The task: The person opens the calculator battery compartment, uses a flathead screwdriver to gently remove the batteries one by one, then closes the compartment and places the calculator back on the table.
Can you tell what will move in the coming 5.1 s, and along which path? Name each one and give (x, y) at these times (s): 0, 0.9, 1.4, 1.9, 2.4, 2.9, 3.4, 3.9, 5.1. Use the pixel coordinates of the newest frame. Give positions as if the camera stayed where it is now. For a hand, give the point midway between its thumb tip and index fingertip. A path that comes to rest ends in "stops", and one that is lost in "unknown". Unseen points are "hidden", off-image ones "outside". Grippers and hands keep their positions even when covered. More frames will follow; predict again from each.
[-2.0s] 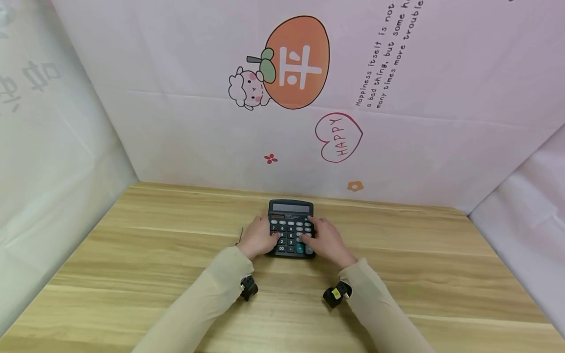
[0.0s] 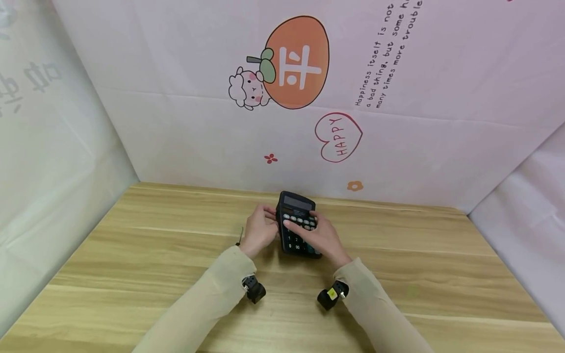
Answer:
left hand: (281, 218) (291, 213) (295, 218) (294, 217) (290, 215) (293, 218) (289, 216) (283, 216) (280, 219)
right hand: (305, 216) (304, 214) (301, 213) (299, 210) (304, 210) (311, 208) (319, 206) (326, 210) (324, 219)

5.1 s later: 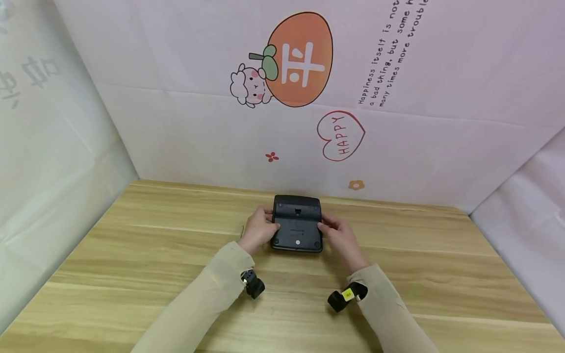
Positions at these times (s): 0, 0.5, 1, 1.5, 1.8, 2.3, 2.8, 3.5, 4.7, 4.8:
right hand: (325, 218) (322, 225) (321, 226) (320, 226) (320, 227) (320, 227) (315, 216) (301, 212) (297, 207) (296, 206)

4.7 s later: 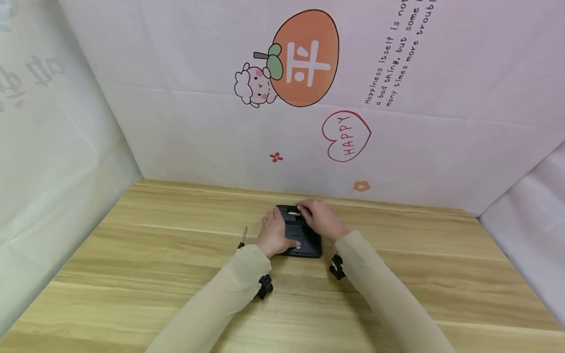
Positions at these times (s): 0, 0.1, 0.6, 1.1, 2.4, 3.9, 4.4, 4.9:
black battery cover: (298, 208) (297, 208) (297, 208) (303, 207) (337, 211) (350, 219) stops
right hand: (301, 208) (301, 207) (300, 208) (306, 208) (340, 212) (353, 222) (350, 219) (333, 218)

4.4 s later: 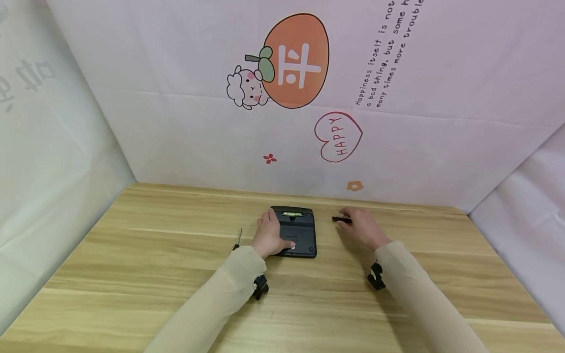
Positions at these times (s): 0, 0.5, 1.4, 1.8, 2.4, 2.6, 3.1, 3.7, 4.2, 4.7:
yellow-handled screwdriver: (236, 247) (236, 247) (236, 247) (236, 247) (236, 247) (236, 247) (236, 247) (238, 263) (247, 246) (255, 228)
right hand: (344, 218) (327, 218) (309, 225) stops

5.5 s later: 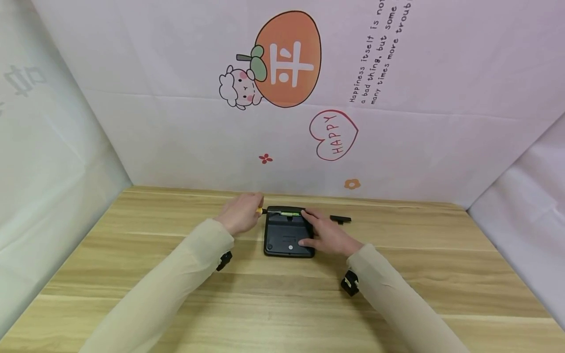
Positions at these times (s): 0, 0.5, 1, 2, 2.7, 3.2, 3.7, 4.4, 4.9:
yellow-handled screwdriver: (258, 211) (269, 204) (254, 201) (250, 211) (247, 211) (245, 212) (245, 216) (243, 219) (243, 221)
left hand: (267, 212) (270, 203) (265, 205) (261, 212) (260, 210) (255, 212) (252, 217) (246, 226) (247, 228)

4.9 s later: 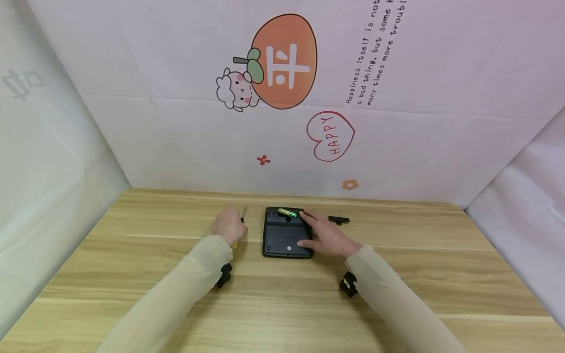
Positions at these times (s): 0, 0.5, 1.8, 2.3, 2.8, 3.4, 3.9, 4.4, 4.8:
green battery: (287, 212) (287, 212) (287, 212) (287, 212) (287, 212) (286, 211) (286, 213) (289, 210) (299, 210)
left hand: (245, 229) (246, 230) (275, 217) (282, 223) stops
right hand: (304, 227) (304, 227) (304, 227) (304, 228) (300, 222) (293, 213) (291, 214) (295, 212) (306, 211)

